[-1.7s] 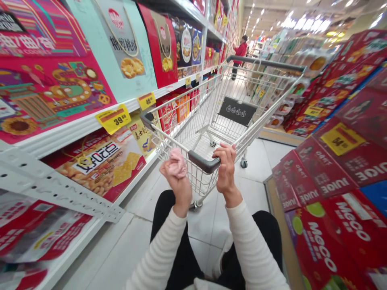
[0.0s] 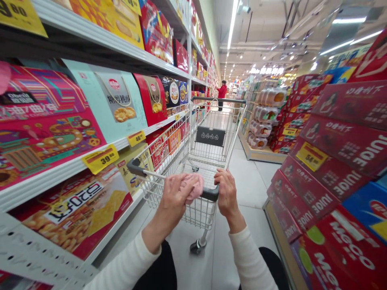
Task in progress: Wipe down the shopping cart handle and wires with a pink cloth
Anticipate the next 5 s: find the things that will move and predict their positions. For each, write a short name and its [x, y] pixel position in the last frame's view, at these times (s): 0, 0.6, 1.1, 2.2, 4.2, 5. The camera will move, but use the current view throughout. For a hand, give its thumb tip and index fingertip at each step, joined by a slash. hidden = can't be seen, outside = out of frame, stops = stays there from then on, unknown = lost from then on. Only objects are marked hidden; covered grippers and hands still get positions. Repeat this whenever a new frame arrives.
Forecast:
pink cloth: [193, 186] [169, 180] [161, 178] [173, 177] [132, 176] [184, 200]
left hand: [180, 192]/[196, 177] [160, 189]/[172, 173] [152, 188]/[166, 175] [168, 185]/[179, 176] [146, 186]/[135, 175] [183, 210]/[182, 196]

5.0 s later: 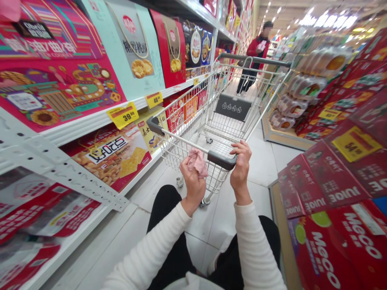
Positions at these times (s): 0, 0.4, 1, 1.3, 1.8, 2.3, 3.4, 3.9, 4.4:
pink cloth: [197, 163] [204, 167] [221, 180] [211, 157] [226, 153] [196, 138] [224, 179] [224, 180] [222, 188]
left hand: [195, 171]/[196, 159] [201, 175]/[202, 162] [217, 185]/[227, 180] [209, 165]/[217, 150] [219, 157]/[215, 158] [196, 142]/[198, 146] [220, 181]/[226, 183] [224, 189]/[228, 190] [221, 195]/[223, 193]
right hand: [243, 157]/[230, 157] [244, 157]/[230, 156] [243, 157]/[229, 157] [245, 160]/[229, 154] [236, 159]/[233, 147] [235, 158]/[230, 148] [247, 158]/[235, 156] [246, 164]/[234, 159] [256, 166]/[247, 162]

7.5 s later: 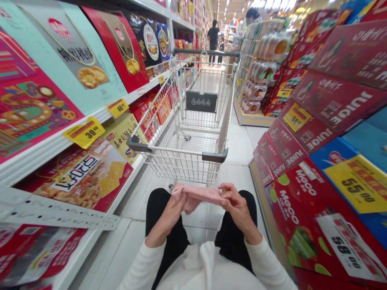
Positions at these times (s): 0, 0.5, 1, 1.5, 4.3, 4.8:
pink cloth: [197, 196] [188, 207] [193, 203] [186, 207] hidden hidden
left hand: [186, 193]/[185, 189] [180, 200]/[172, 195] [174, 197]/[166, 197] [171, 199]/[164, 198] unknown
right hand: [224, 198]/[219, 205] [201, 210]/[198, 206] [222, 193]/[217, 195] [213, 215]/[215, 206] unknown

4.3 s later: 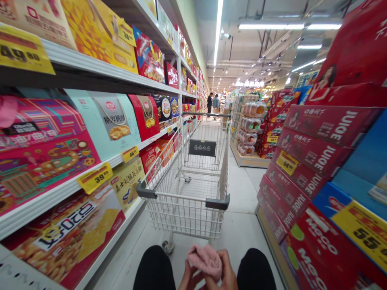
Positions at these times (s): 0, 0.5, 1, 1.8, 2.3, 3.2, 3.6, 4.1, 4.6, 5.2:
pink cloth: hidden hidden [229, 258] [230, 173] [228, 188] [234, 190] [250, 193] [241, 195] [229, 194] [228, 197]
metal wire shopping cart: [195, 168] [195, 168] [195, 168] [199, 166] [203, 165] [210, 162] stops

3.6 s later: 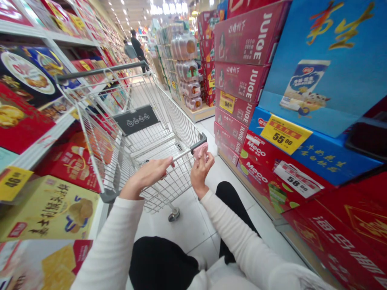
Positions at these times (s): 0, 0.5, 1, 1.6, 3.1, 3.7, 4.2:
pink cloth: [201, 151] [194, 158] [183, 163] [183, 167] [201, 158] [194, 162] [197, 163]
left hand: [173, 157]/[173, 170] [173, 159]/[167, 165] [167, 162]/[162, 171] [166, 158]/[161, 168] stops
right hand: [198, 161]/[200, 149] [198, 162]/[193, 153] [185, 169]/[183, 160] [183, 172]/[177, 165] [198, 163]/[200, 152] [193, 169]/[192, 160] [194, 170]/[195, 160]

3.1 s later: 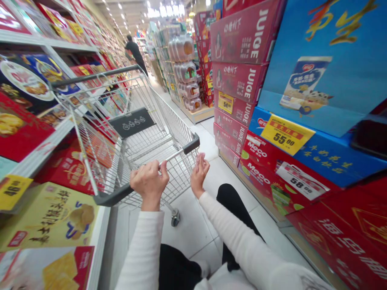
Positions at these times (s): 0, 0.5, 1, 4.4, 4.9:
pink cloth: [200, 160] [194, 164] [197, 165] [186, 140] [187, 155]
left hand: [163, 161]/[159, 172] [162, 161]/[158, 172] [162, 160]/[158, 171] [160, 165]/[152, 176] unknown
right hand: [198, 165]/[199, 154] [192, 172]/[192, 162] [193, 173]/[195, 162] [182, 153]/[186, 140] [183, 165]/[187, 152]

